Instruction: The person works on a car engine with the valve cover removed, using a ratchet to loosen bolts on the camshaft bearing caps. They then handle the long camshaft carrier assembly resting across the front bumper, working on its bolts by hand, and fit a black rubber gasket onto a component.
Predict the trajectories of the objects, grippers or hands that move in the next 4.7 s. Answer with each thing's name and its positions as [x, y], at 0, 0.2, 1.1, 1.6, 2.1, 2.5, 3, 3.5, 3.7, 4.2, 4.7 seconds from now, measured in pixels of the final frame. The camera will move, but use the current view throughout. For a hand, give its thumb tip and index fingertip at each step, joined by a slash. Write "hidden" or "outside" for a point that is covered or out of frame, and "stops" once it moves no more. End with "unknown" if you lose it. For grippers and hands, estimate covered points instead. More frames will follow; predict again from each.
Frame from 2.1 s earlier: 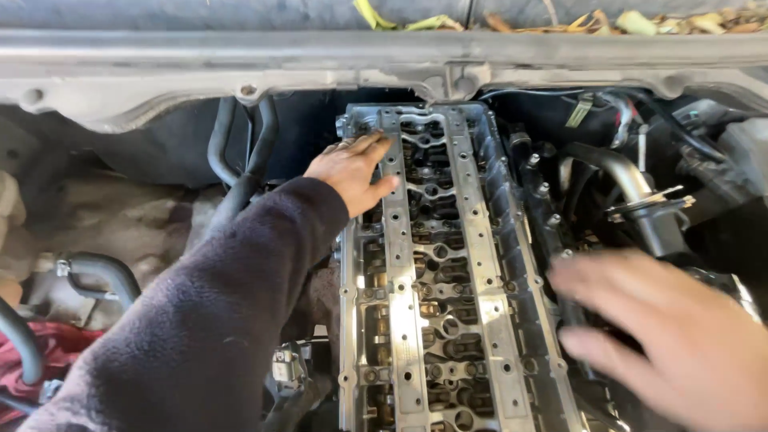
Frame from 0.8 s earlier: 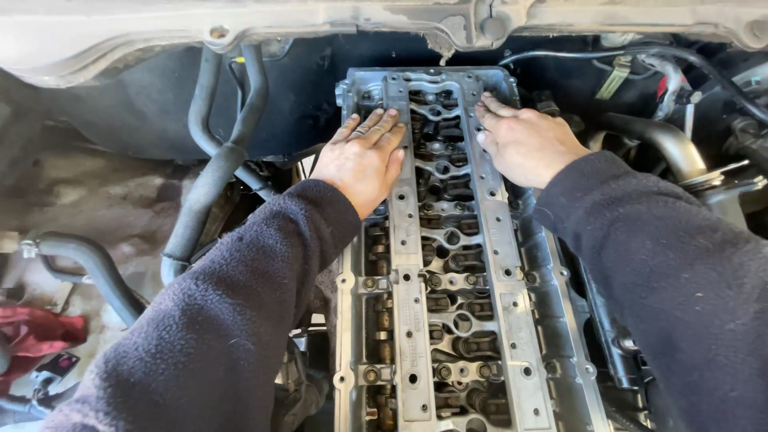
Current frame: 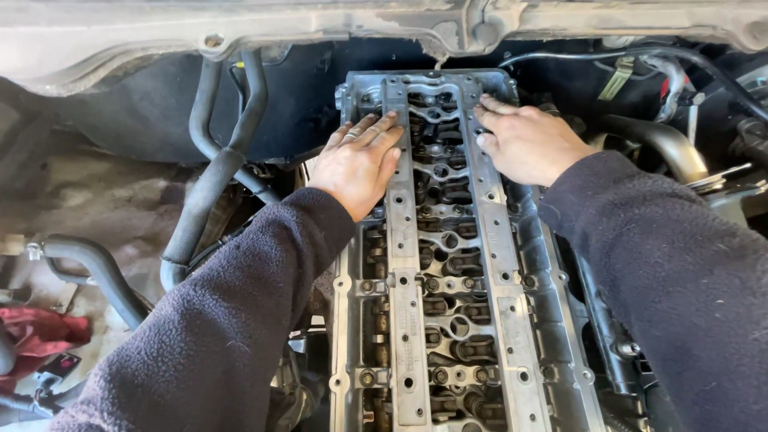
right hand: [489, 141]/[477, 116] [478, 132]/[469, 120] [464, 138]/[457, 136] [432, 125]/[430, 124] [445, 105]/[427, 102] [449, 108]/[427, 99] [459, 110]/[430, 100] [468, 102]/[448, 101] [468, 101]/[450, 101] [474, 98]/[451, 100] [472, 119]/[456, 129]

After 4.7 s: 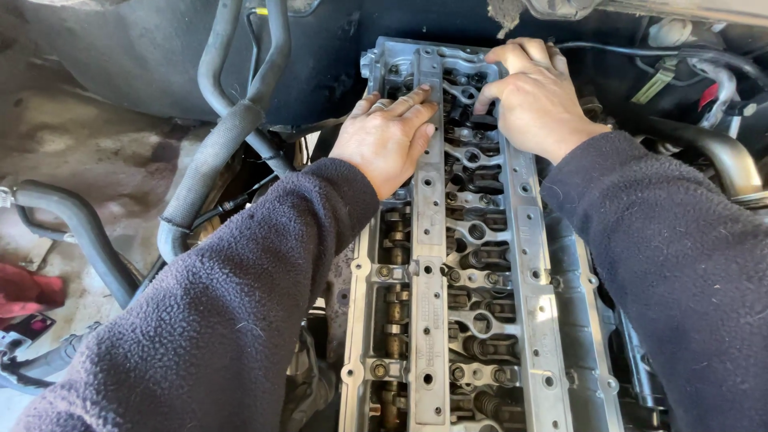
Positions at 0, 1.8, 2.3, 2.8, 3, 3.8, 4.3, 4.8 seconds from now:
long aluminium ladder-frame rocker carrier: [476, 232] [476, 232] [476, 232] [476, 232] [476, 232] [421, 250] [429, 243] [428, 247]

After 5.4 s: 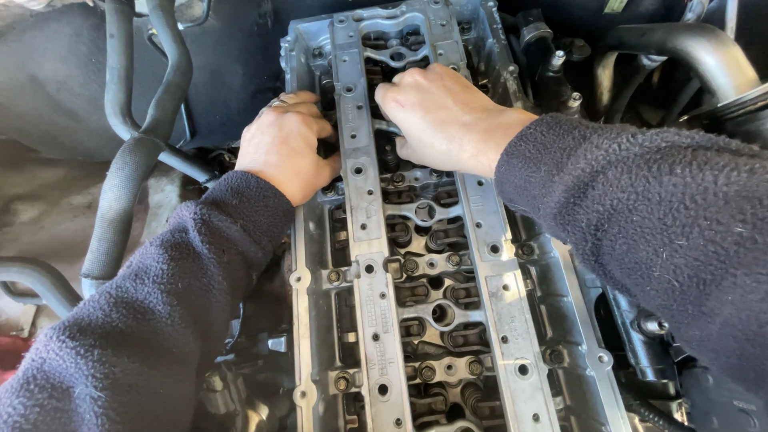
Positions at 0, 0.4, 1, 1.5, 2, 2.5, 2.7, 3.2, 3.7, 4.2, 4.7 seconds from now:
long aluminium ladder-frame rocker carrier: [424, 212] [423, 216] [406, 216] [414, 217] [412, 215] [414, 216] [417, 216] [420, 216] [423, 214] [427, 213] [431, 217]
small dark metal rocker arm: hidden hidden hidden hidden [306, 146] [294, 139] [296, 143] [298, 141] [308, 138] [304, 134] [309, 102]
left hand: [332, 159]/[324, 143] [327, 157]/[321, 145] [311, 156]/[310, 139] [321, 169]/[314, 145] [314, 162]/[317, 144] [281, 151]/[280, 133] [279, 156]/[276, 141] [280, 151]/[276, 137] [280, 137]/[292, 132] [279, 129]/[291, 133] [299, 113]/[315, 96]
right hand: [411, 129]/[410, 118] [410, 130]/[407, 118] [394, 119]/[389, 118] [397, 129]/[392, 114] [395, 125]/[392, 114] [397, 136]/[396, 121] [403, 139]/[403, 122] [404, 143]/[403, 126] [408, 141]/[399, 115] [410, 142]/[402, 117] [414, 147]/[410, 113]

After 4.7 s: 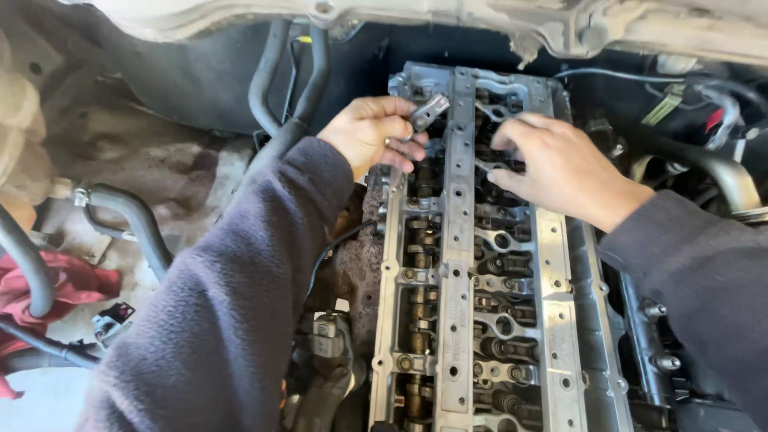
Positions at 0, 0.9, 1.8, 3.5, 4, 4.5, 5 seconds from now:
long aluminium ladder-frame rocker carrier: [500, 241] [489, 259] [501, 356] hidden hidden outside hidden
small dark metal rocker arm: [420, 119] [432, 254] [442, 309] hidden hidden hidden hidden
left hand: [410, 126]/[425, 115] [481, 283]/[421, 274] [498, 344]/[429, 330] unknown
right hand: [501, 177]/[502, 147] [520, 263]/[568, 234] [573, 290]/[589, 283] unknown

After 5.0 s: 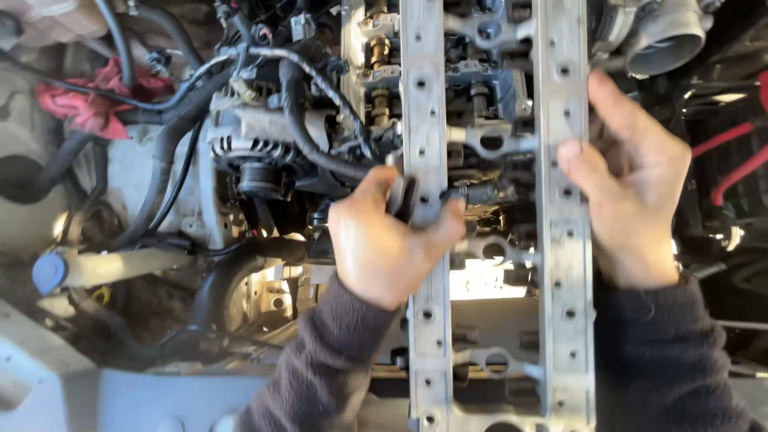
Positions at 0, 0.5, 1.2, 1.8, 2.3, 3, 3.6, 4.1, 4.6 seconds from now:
long aluminium ladder-frame rocker carrier: [493, 251] outside outside outside outside outside outside outside outside
small dark metal rocker arm: [401, 197] outside outside outside outside outside outside outside outside
left hand: [449, 209]/[414, 193] outside outside outside outside outside outside outside outside

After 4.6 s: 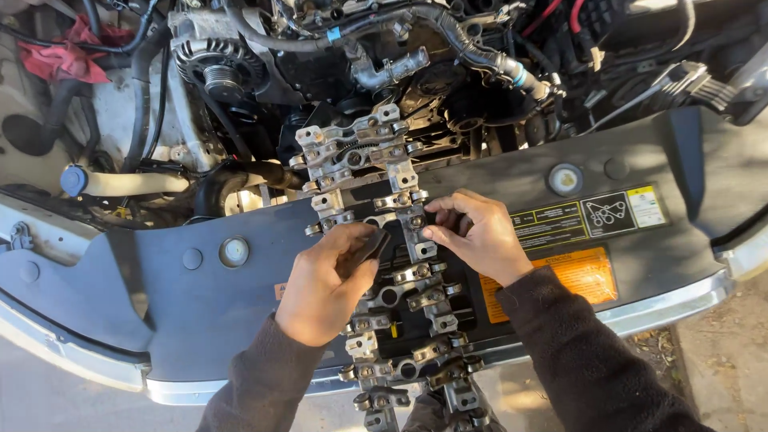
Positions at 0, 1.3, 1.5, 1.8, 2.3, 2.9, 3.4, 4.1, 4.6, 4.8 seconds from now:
small dark metal rocker arm: [368, 250] [386, 207] [398, 205] [393, 208] [456, 279] [472, 254] [421, 223] [414, 222] [409, 207] [405, 203]
left hand: [372, 263]/[375, 228] [386, 233]/[389, 196] [397, 227]/[395, 186] [398, 217]/[392, 199] [463, 322]/[454, 273] [398, 233]/[393, 222] [399, 224]/[398, 219] [393, 224]/[399, 219] stops
right hand: [429, 229]/[431, 210] [425, 215]/[423, 211] [424, 219]/[424, 212] [428, 218]/[433, 201] [450, 328]/[466, 272] [493, 261]/[469, 233] [424, 229]/[420, 214] [405, 229]/[415, 226] [409, 223]/[420, 226] [408, 216]/[420, 219]

